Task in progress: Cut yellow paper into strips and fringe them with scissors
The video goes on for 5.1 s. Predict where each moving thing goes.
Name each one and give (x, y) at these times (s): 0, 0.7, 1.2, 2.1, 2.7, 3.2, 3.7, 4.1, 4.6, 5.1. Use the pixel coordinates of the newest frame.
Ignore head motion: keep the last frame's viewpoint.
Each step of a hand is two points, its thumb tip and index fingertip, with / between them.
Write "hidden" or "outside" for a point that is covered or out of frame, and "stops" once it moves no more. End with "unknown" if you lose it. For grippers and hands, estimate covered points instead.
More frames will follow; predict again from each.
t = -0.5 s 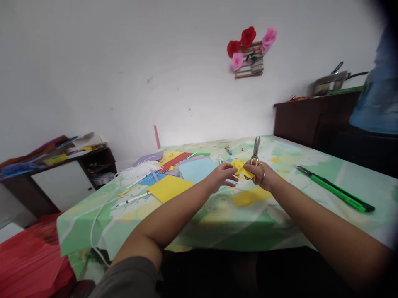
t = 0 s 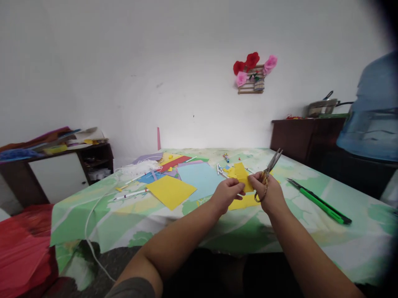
gold-handled scissors: (267, 172) (251, 174) (241, 203) (224, 214) (219, 229) (242, 160) (260, 181) (265, 191) (253, 192) (255, 188)
small yellow paper piece: (243, 176) (237, 174) (221, 200) (208, 212) (207, 231) (238, 171) hidden hidden hidden hidden
left hand: (247, 185)/(244, 188) (206, 169)/(229, 170) (213, 177)/(230, 181) (211, 187)/(231, 190) (203, 193)/(222, 199) (221, 195)/(223, 193) (239, 210)/(234, 202) (234, 203)/(230, 208) (238, 207)/(236, 199) (233, 197)/(235, 186)
right hand: (249, 177)/(255, 181) (246, 179)/(250, 183) (228, 199)/(232, 201) (219, 217)/(221, 219) (212, 227)/(215, 229) (241, 165)/(245, 168) (258, 186)/(262, 187) (265, 197)/(269, 197) (257, 202)/(260, 199) (257, 194)/(258, 194)

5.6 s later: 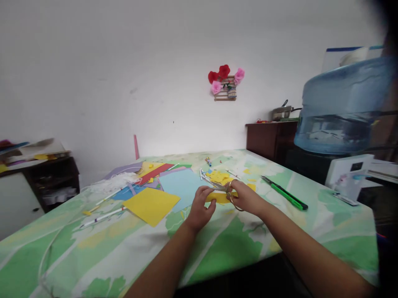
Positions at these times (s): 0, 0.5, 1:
gold-handled scissors: (225, 189) (261, 183) (270, 199)
long yellow paper strip: (220, 198) (232, 187) (219, 207)
left hand: (213, 199)/(215, 191) (226, 196)/(226, 189) (227, 204)/(227, 198)
right hand: (231, 197)/(230, 194) (238, 182)/(244, 188) (251, 202)/(256, 207)

